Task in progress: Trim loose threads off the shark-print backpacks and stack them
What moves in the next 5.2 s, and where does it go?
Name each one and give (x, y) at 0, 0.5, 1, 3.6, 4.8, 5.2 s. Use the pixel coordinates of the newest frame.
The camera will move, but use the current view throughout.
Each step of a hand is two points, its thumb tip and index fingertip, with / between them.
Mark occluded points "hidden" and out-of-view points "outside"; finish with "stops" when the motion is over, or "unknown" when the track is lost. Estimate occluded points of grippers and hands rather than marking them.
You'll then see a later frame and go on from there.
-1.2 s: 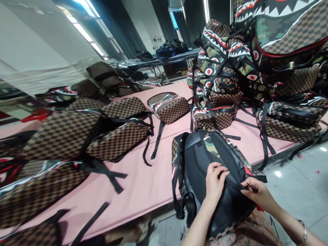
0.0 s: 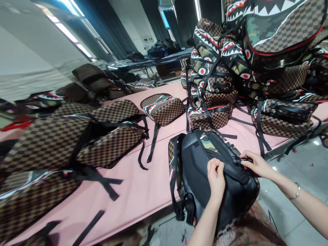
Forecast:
black-backed shark-print backpack: (216, 178) (215, 174) (209, 157) (204, 163) (211, 176) (211, 176)
small thread snips: (243, 160) (247, 166) (246, 169) (233, 183) (235, 168) (233, 168)
left hand: (221, 163)/(223, 168) (238, 175)/(241, 168) (235, 175)/(235, 176) (227, 164)/(224, 175) (217, 172)/(220, 180) (219, 172)/(222, 178)
right hand: (242, 165)/(240, 163) (240, 177)/(240, 169) (241, 179)/(239, 163) (242, 179)/(237, 179) (235, 168)/(233, 168) (234, 170)/(231, 170)

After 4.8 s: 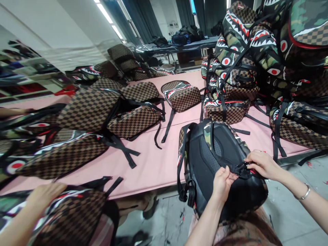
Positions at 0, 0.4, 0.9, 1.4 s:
small thread snips: (247, 165) (245, 165) (248, 160) (255, 166)
right hand: (248, 165)/(245, 164) (246, 167)/(243, 166) (251, 162)/(249, 160) (250, 166)/(253, 170)

